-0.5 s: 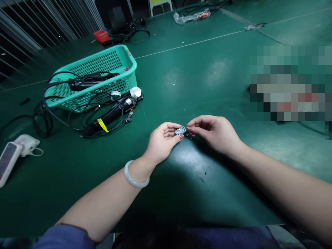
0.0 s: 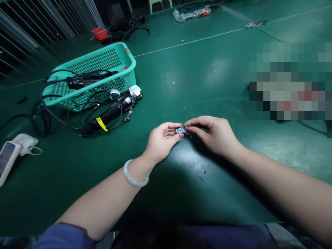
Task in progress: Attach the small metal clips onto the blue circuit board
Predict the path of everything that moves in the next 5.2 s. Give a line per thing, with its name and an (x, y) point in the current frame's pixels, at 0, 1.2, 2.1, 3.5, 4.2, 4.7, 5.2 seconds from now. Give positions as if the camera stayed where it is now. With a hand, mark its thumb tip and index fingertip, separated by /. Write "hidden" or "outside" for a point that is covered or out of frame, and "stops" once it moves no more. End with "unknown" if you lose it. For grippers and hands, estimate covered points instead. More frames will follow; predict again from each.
small blue circuit board: (181, 131) (168, 120) (169, 122) (179, 132) (174, 124) (178, 127) (178, 130)
left hand: (186, 136)/(182, 127) (168, 122)/(166, 115) (170, 122)/(168, 117) (189, 139)/(178, 130) (175, 125)/(172, 122) (181, 129)/(175, 125) (186, 133)/(176, 127)
right hand: (189, 128)/(182, 128) (171, 141)/(174, 138) (173, 141)/(175, 140) (185, 127)/(184, 130) (180, 135)/(180, 138) (189, 125)/(185, 124) (191, 128)/(179, 127)

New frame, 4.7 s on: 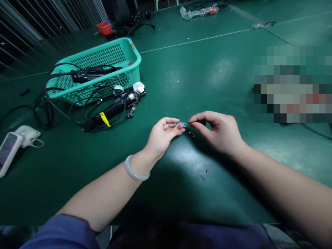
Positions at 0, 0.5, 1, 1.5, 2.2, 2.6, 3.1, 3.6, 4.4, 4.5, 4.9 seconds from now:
small blue circuit board: (181, 125) (181, 127) (181, 128) (179, 124) (180, 125) (180, 125) (181, 125) (182, 127) (183, 130) (182, 129) (173, 121)
rectangular slotted metal clip: (191, 134) (191, 134) (191, 134) hidden hidden (188, 135) (188, 135) (188, 135) (185, 130) (184, 129) hidden
left hand: (185, 126)/(178, 122) (189, 131)/(179, 125) (188, 130)/(179, 124) (185, 127)/(176, 122) (185, 128)/(177, 123) (185, 128)/(177, 123) (186, 129)/(177, 123) (187, 131)/(180, 124) (190, 136)/(183, 127) (190, 135)/(183, 126) (172, 122)/(172, 116)
right hand: (192, 123)/(189, 123) (195, 126)/(183, 125) (196, 127)/(180, 119) (191, 130)/(189, 128) (199, 131)/(189, 134) (190, 134)/(189, 135) (194, 136)/(192, 140) (194, 132)/(193, 136) (193, 127)/(188, 131) (194, 126)/(188, 129) (195, 121)/(188, 123)

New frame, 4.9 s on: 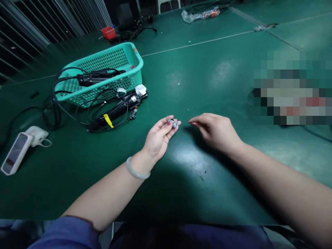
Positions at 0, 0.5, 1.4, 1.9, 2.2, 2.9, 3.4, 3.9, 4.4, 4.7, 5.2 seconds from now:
small blue circuit board: (173, 122) (119, 145) (153, 132) (174, 125) (174, 125) (182, 128) (186, 131) (185, 132) (176, 123) (177, 124) (179, 127)
left hand: (172, 123)/(172, 118) (119, 142)/(118, 138) (158, 130)/(162, 128) (173, 120)/(177, 117) (174, 123)/(176, 118) (187, 131)/(184, 123) (191, 134)/(188, 126) (191, 136)/(188, 126) (177, 125)/(177, 118) (179, 126)/(178, 118) (180, 127)/(179, 122)
right hand: (195, 123)/(188, 124) (194, 122)/(190, 124) (192, 122)/(188, 125) (189, 132)/(184, 129) (188, 132)/(186, 135) (190, 127)/(190, 125) (186, 130)/(188, 130) (183, 130)/(189, 131) (193, 120)/(190, 123) (189, 123)/(185, 121) (191, 122)/(189, 126)

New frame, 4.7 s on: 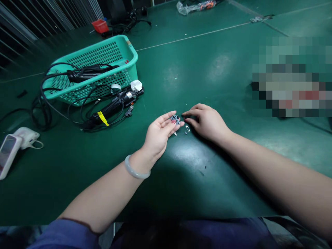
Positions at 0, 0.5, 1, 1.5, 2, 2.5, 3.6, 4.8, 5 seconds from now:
small blue circuit board: (175, 120) (177, 122) (184, 127) (186, 129) (187, 130) (183, 126) (174, 118) (176, 120) (177, 120)
left hand: (177, 121)/(176, 113) (179, 123)/(177, 117) (184, 123)/(179, 123) (185, 125)/(184, 125) (184, 126)/(184, 125) (179, 123)/(183, 120) (177, 122)/(170, 117) (178, 121)/(172, 117) (179, 122)/(173, 117)
right hand: (187, 119)/(183, 116) (189, 117)/(188, 121) (189, 120)/(188, 126) (191, 123)/(187, 132) (190, 121)/(186, 127) (187, 125)/(179, 125) (185, 118)/(183, 120) (186, 132)/(186, 135) (188, 127)/(187, 130)

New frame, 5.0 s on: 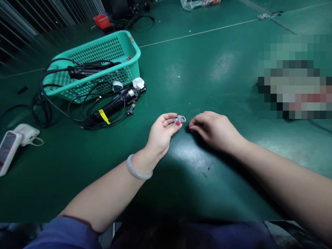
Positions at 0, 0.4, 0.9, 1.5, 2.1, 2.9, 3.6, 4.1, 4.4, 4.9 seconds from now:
small blue circuit board: (180, 120) (183, 123) (184, 125) (183, 124) (181, 120) (183, 122) (185, 125) (185, 125) (171, 115) (123, 144)
rectangular slotted metal clip: (191, 129) (191, 129) (191, 129) hidden hidden (190, 124) (187, 125) (187, 125) (176, 131) (159, 140)
small dark metal clip: (188, 128) (189, 121) (186, 123) (185, 121) (184, 119) hidden hidden hidden hidden hidden
left hand: (183, 121)/(176, 116) (189, 126)/(180, 118) (191, 128)/(181, 120) (188, 126)/(180, 120) (180, 121)/(176, 116) (185, 125)/(179, 118) (192, 131)/(184, 120) (190, 128)/(184, 120) (169, 116)/(169, 109) (125, 140)/(124, 133)
right hand: (192, 127)/(190, 130) (193, 119)/(188, 122) (192, 123)/(184, 127) (187, 124)/(183, 124) (191, 127)/(191, 128) (195, 124)/(193, 125) (194, 122)/(190, 126) (195, 120)/(190, 124) (197, 115)/(192, 119) (199, 114)/(194, 115)

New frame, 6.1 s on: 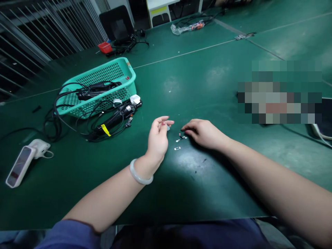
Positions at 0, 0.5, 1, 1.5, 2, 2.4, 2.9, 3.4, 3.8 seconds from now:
small blue circuit board: (168, 127) (169, 133) (173, 135) (175, 134) (175, 134) (175, 135) (174, 135) (167, 130) (173, 132)
left hand: (165, 122)/(169, 119) (168, 131)/(172, 127) (174, 135)/(177, 128) (178, 136)/(177, 126) (179, 137)/(178, 127) (180, 139)/(178, 127) (179, 138)/(177, 126) (167, 131)/(169, 123) (174, 131)/(172, 127)
right hand: (186, 131)/(181, 131) (183, 137)/(178, 137) (182, 132)/(179, 133) (179, 132)/(177, 130) (178, 132)/(177, 130) (176, 134)/(177, 131) (177, 133)/(178, 131) (178, 138)/(180, 142) (180, 128)/(180, 133)

